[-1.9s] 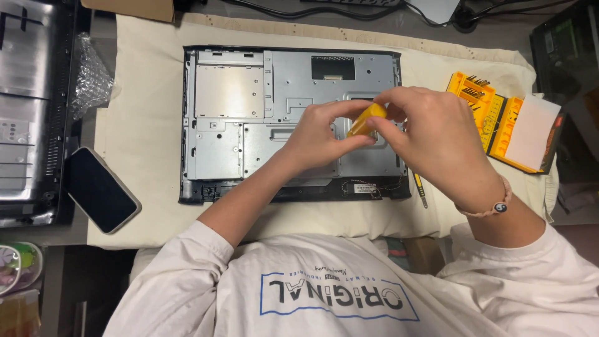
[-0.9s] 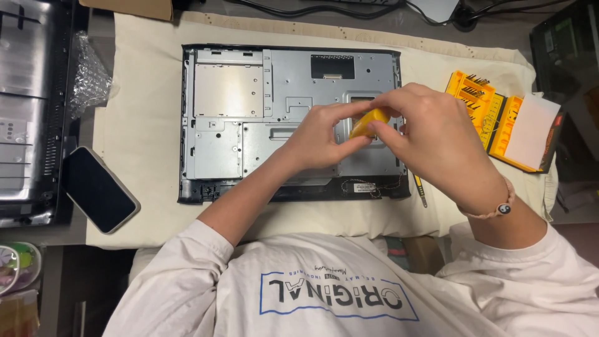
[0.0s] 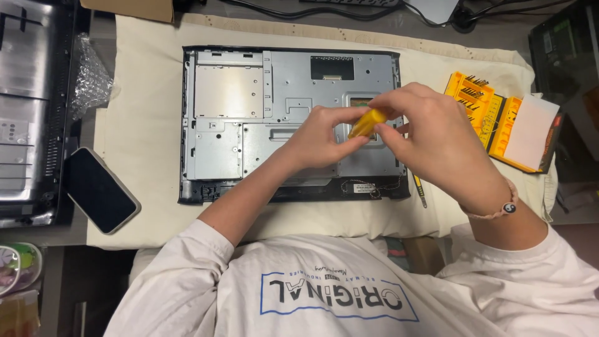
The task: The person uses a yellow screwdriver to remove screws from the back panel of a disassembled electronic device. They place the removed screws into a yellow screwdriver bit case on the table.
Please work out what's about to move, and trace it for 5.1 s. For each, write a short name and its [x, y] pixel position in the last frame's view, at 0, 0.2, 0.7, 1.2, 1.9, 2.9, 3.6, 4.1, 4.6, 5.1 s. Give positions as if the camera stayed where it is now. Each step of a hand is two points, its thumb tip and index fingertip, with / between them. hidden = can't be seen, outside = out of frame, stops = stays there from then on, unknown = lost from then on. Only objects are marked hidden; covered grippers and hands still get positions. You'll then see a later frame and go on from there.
yellow-handled screwdriver: [363, 126] [365, 126] [366, 126] [365, 128] [361, 129] [367, 124] [382, 126] [403, 122] [438, 134] [403, 161]
small metal screw: hidden hidden hidden hidden hidden hidden [342, 149] [352, 145] [352, 128] [380, 144]
left hand: [366, 138]/[377, 115] [371, 143]/[374, 118] [371, 145]/[373, 119] [366, 148]/[376, 115] [366, 146]/[373, 120] [359, 147]/[362, 127] [326, 137]/[335, 125] [346, 152]/[350, 134] [350, 139]/[353, 124] [376, 145]/[380, 129]
right hand: [382, 125]/[371, 110] [369, 120]/[380, 110] [372, 121]/[380, 111] [376, 123]/[375, 115] [367, 117]/[375, 117] [358, 129]/[380, 85] [377, 123]/[392, 105] [397, 117]/[421, 99] [423, 117]/[443, 111] [387, 151]/[387, 143]

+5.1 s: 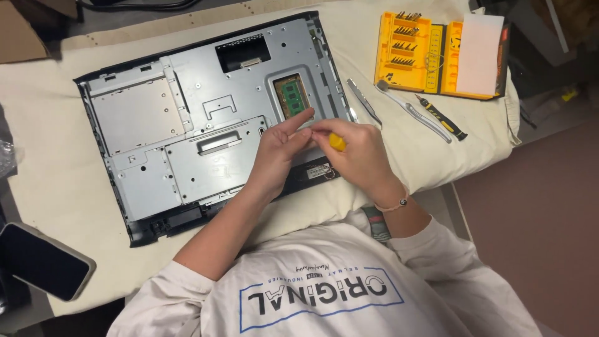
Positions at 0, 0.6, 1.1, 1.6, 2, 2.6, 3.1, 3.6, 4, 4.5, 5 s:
yellow-handled screwdriver: [336, 141] [439, 72] [432, 36] [436, 26] [457, 34] [295, 124] [188, 135] [201, 117] [201, 118] [178, 112] [150, 100]
left hand: [308, 130]/[311, 109] [338, 137]/[346, 123] [334, 141]/[341, 128] [330, 140]/[337, 127] [315, 154]/[322, 140] [255, 201]/[259, 184] [212, 213]/[197, 190] [217, 202]/[200, 178] [207, 199]/[195, 181] [180, 199]/[174, 177] [162, 121]/[145, 78]
right hand: [317, 135]/[313, 127] [418, 67]/[416, 65] [424, 34]/[427, 34] [425, 29]/[428, 31] [445, 27]/[440, 27] [295, 122]/[303, 102] [192, 127]/[201, 108] [203, 105]/[213, 88] [201, 107]/[210, 89] [188, 110]/[176, 95] [145, 112]/[158, 92]

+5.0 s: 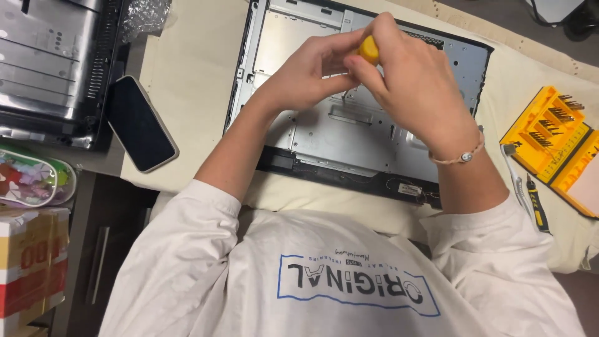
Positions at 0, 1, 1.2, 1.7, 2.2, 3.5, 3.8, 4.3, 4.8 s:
yellow-handled screwdriver: [368, 52] [362, 74] [359, 77] [369, 69] [370, 62] stops
left hand: [365, 77]/[385, 32] [379, 86]/[379, 66] [373, 84]/[377, 83] [372, 88]/[386, 72] [380, 87]/[391, 54] [372, 70]/[391, 33] [379, 74]/[380, 56] [376, 75]/[380, 49] [371, 69]/[386, 45]
right hand: [352, 60]/[376, 49] [364, 61]/[387, 62] [360, 67]/[381, 63] [374, 77]/[360, 61] [375, 57]/[387, 53] [384, 56]/[369, 58] [372, 50]/[386, 46] [374, 50]/[389, 48] [381, 47]/[384, 44]

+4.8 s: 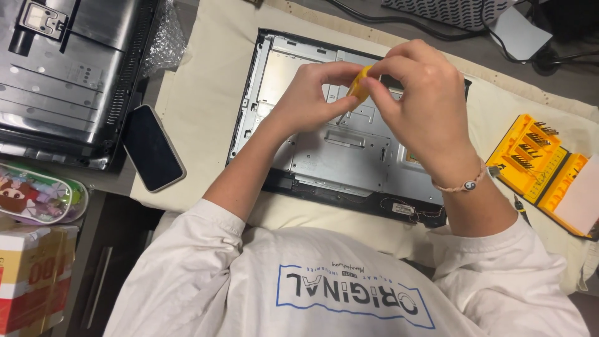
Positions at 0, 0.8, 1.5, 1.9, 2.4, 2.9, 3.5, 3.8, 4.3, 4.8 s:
left hand: [361, 96]/[372, 77] [360, 102]/[374, 81] [358, 103]/[374, 67] [366, 96]/[367, 78] [363, 99]/[371, 75] [366, 97]/[369, 57] [364, 97]/[373, 40] [365, 95]/[372, 78] [371, 101]/[372, 79] [373, 103]/[372, 84]
right hand: [368, 78]/[370, 76] [366, 81]/[370, 84] [371, 80]/[366, 78] [362, 75]/[368, 77] [364, 79]/[373, 86] [368, 77]/[366, 76] [368, 79]/[376, 86] [361, 83]/[369, 82] [362, 75]/[379, 87] [367, 79]/[373, 80]

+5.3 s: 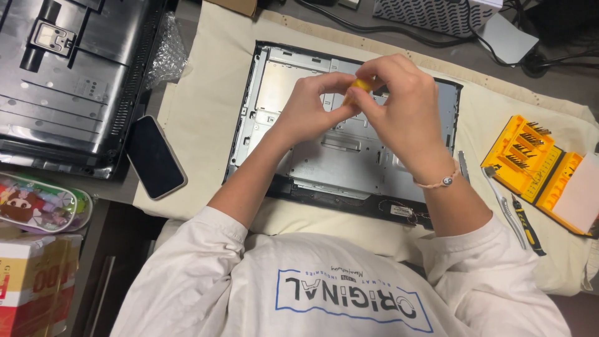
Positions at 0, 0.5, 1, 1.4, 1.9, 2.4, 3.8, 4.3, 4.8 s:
left hand: [362, 105]/[365, 87] [356, 99]/[364, 83] [357, 103]/[364, 92] [355, 100]/[366, 82] [355, 103]/[358, 89] [360, 112]/[367, 85] [347, 119]/[355, 103] [346, 116]/[354, 104] [356, 110]/[363, 84]
right hand: [354, 91]/[360, 84] [352, 91]/[361, 68] [356, 91]/[348, 78] [354, 85]/[353, 76] [341, 89]/[363, 79] [362, 87]/[368, 69] [354, 81]/[357, 80] [359, 88]/[355, 71] [363, 89]/[356, 74]

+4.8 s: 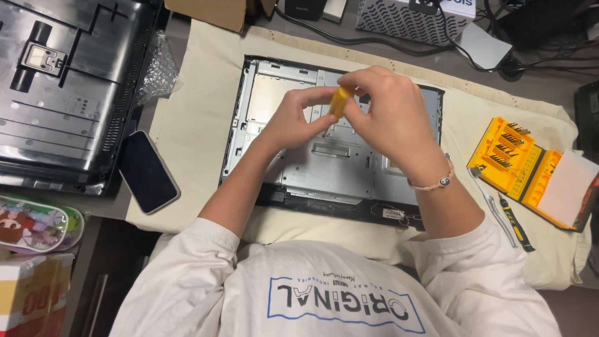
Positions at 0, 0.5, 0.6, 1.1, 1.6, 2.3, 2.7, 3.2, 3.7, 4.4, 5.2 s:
left hand: [343, 118]/[348, 93] [344, 119]/[352, 93] [342, 119]/[349, 92] [341, 118]/[347, 96] [348, 122]/[353, 100] [347, 115]/[342, 99] [341, 115]/[346, 97] [346, 124]/[350, 100] [336, 123]/[345, 107] [343, 123]/[346, 98] [336, 124]/[344, 107]
right hand: [348, 98]/[340, 85] [349, 100]/[343, 80] [350, 101]/[346, 82] [348, 100]/[338, 83] [343, 103]/[336, 85] [335, 99]/[345, 92] [331, 100]/[335, 82] [339, 92]/[356, 77] [351, 102]/[341, 82] [341, 100]/[345, 84] [357, 106]/[334, 92]

